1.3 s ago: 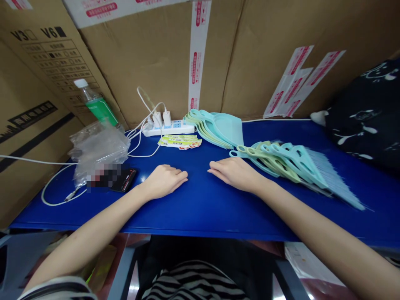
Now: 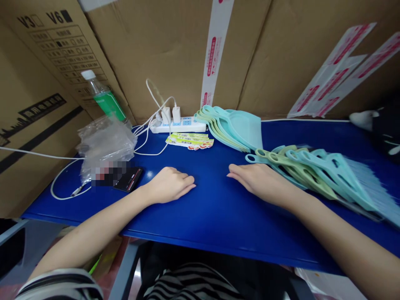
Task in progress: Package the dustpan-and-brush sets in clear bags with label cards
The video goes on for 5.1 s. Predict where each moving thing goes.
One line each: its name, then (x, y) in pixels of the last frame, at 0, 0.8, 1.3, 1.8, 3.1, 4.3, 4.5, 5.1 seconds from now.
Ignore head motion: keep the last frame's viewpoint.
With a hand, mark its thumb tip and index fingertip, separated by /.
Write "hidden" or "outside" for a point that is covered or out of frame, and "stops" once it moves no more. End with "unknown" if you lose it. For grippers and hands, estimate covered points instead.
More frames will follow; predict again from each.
light blue dustpan: (244, 127) (244, 127) (244, 127) (244, 127) (254, 125) (217, 193) (214, 189) (213, 188)
light blue hand brush: (347, 178) (347, 178) (347, 178) (347, 178) (340, 170) (233, 171) (220, 177) (216, 185)
left hand: (197, 185)/(183, 189) (196, 185)/(182, 189) (197, 185)/(183, 189) (196, 185)/(182, 189) (240, 140)/(239, 144) (198, 193)/(202, 190) (181, 163)/(187, 167) (185, 167)/(188, 173)
right hand: (227, 174)/(236, 182) (225, 175)/(234, 184) (227, 175)/(237, 184) (229, 176)/(236, 182) (322, 162)/(308, 161) (203, 175)/(207, 174) (191, 178)/(194, 174) (212, 199)/(199, 171)

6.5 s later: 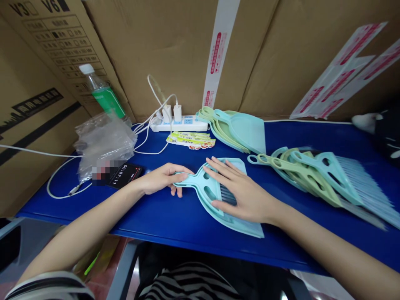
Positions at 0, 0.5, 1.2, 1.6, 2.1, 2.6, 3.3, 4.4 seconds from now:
yellow-green label card: hidden hidden hidden (198, 142) (201, 140) (227, 157) (234, 196) (235, 197)
left hand: (194, 179)/(197, 179) (194, 180)/(199, 179) (183, 177)/(185, 180) (179, 179)/(183, 182) (180, 180)/(184, 182) (181, 180)/(184, 182) stops
right hand: (209, 203)/(198, 168) (208, 202)/(198, 168) (220, 186)/(205, 174) (227, 156)/(210, 153) (216, 144)/(213, 152) (230, 170)/(229, 178) (232, 190)/(235, 194) (233, 202)/(226, 169)

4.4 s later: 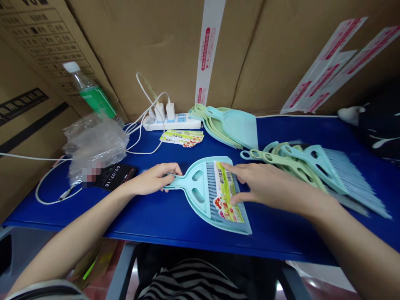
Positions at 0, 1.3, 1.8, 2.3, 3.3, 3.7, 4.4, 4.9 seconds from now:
light blue dustpan: (212, 192) (212, 193) (212, 195) (212, 195) (212, 195) (214, 190) (211, 185) (215, 167)
light blue hand brush: (209, 188) (208, 189) (208, 192) (208, 192) (208, 192) (210, 187) (207, 183) (211, 165)
yellow-green label card: (227, 193) (228, 196) (228, 196) (228, 196) (228, 196) (231, 190) (229, 183) (232, 167)
clear plastic bag: hidden hidden hidden (95, 142) (123, 142) (138, 160) stops
left hand: (177, 180)/(179, 181) (179, 176)/(181, 179) (172, 157)/(174, 167) (172, 164)/(173, 172) (158, 165)/(169, 154) (167, 167)/(176, 162) (167, 171)/(176, 156) (163, 163)/(159, 149)
right hand: (227, 198)/(219, 166) (230, 158)/(220, 156) (230, 154)/(221, 158) (227, 158)/(225, 165) (224, 158)/(224, 167) (225, 147)/(227, 156) (215, 170)/(204, 151) (223, 153)/(217, 140)

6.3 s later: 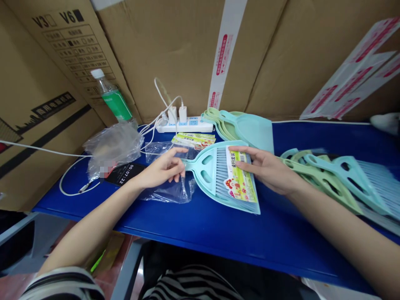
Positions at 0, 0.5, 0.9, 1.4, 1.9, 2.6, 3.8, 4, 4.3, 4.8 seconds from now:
light blue dustpan: (224, 173) (225, 172) (225, 173) (224, 174) (221, 180) (223, 173) (218, 180) (218, 179) (214, 180) (211, 181)
light blue hand brush: (219, 171) (221, 168) (221, 170) (220, 171) (215, 177) (219, 171) (216, 178) (215, 176) (211, 178) (207, 178)
yellow-green label card: (239, 174) (243, 172) (243, 174) (243, 174) (238, 181) (243, 174) (235, 180) (235, 179) (231, 179) (228, 181)
clear plastic bag: (168, 173) (170, 176) (169, 180) (179, 188) (181, 186) (193, 189) (198, 186) (199, 184) (200, 185) (202, 185)
left hand: (185, 167)/(190, 154) (154, 149)/(157, 140) (151, 150)/(159, 143) (163, 152)/(170, 154) (169, 149)/(175, 152) (165, 159)/(174, 151) (173, 164)/(173, 163) (177, 167)/(174, 163) (174, 166)/(171, 163) (172, 167)/(169, 168)
right hand: (232, 161)/(222, 151) (235, 160)/(224, 148) (234, 161)/(222, 148) (233, 161)/(223, 149) (230, 166)/(218, 153) (235, 161)/(223, 147) (225, 168)/(218, 156) (226, 167)/(218, 154) (227, 170)/(218, 152) (227, 173)/(217, 158)

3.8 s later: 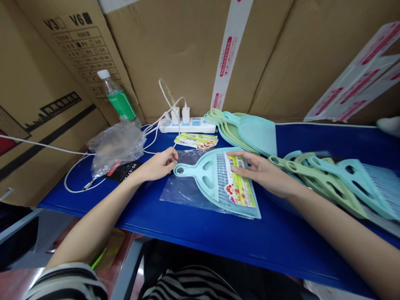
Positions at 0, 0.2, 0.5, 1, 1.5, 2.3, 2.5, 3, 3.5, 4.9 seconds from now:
light blue dustpan: (221, 180) (221, 179) (217, 180) (213, 181) (215, 181) (207, 181) (203, 181) (200, 181) (194, 182) (200, 181)
light blue hand brush: (218, 178) (218, 176) (214, 177) (210, 178) (212, 179) (204, 178) (201, 178) (198, 178) (192, 178) (199, 175)
yellow-green label card: (238, 181) (238, 180) (234, 179) (231, 181) (231, 180) (221, 180) (218, 180) (214, 181) (207, 181) (207, 188)
left hand: (176, 163)/(175, 162) (180, 166)/(177, 163) (177, 166)/(174, 162) (175, 166)/(172, 167) (176, 168)/(174, 169) (170, 168)/(166, 168) (167, 168)/(162, 168) (176, 181)/(178, 172) (169, 177)/(173, 169) (180, 164)/(178, 165)
right hand: (228, 168)/(221, 157) (229, 168)/(221, 155) (230, 170)/(221, 153) (230, 173)/(220, 158) (229, 171)/(224, 159) (233, 167)/(227, 160) (233, 168)/(228, 161) (234, 164)/(225, 154) (233, 167)/(224, 161) (232, 168)/(223, 162)

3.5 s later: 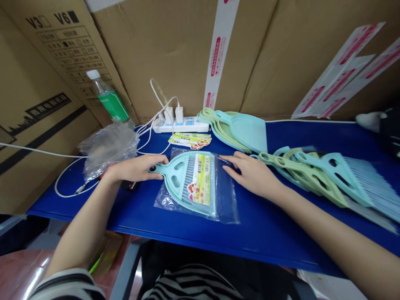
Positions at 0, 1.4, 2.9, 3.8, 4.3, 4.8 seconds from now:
light blue dustpan: (189, 181) (194, 180) (208, 174) stops
light blue hand brush: (186, 178) (193, 175) (208, 170) stops
yellow-green label card: (201, 180) (201, 187) (211, 185) stops
clear plastic bag: (197, 186) (197, 189) (211, 185) stops
left hand: (163, 177)/(167, 169) (174, 164)/(172, 165) (194, 200)/(196, 182) (197, 196)/(190, 196) (197, 198)/(193, 196) (195, 195)/(192, 197)
right hand: (225, 165)/(217, 159) (225, 166)/(216, 160) (237, 197)/(243, 190) (228, 202)/(228, 194) (224, 197)/(228, 193) (224, 197)/(228, 193)

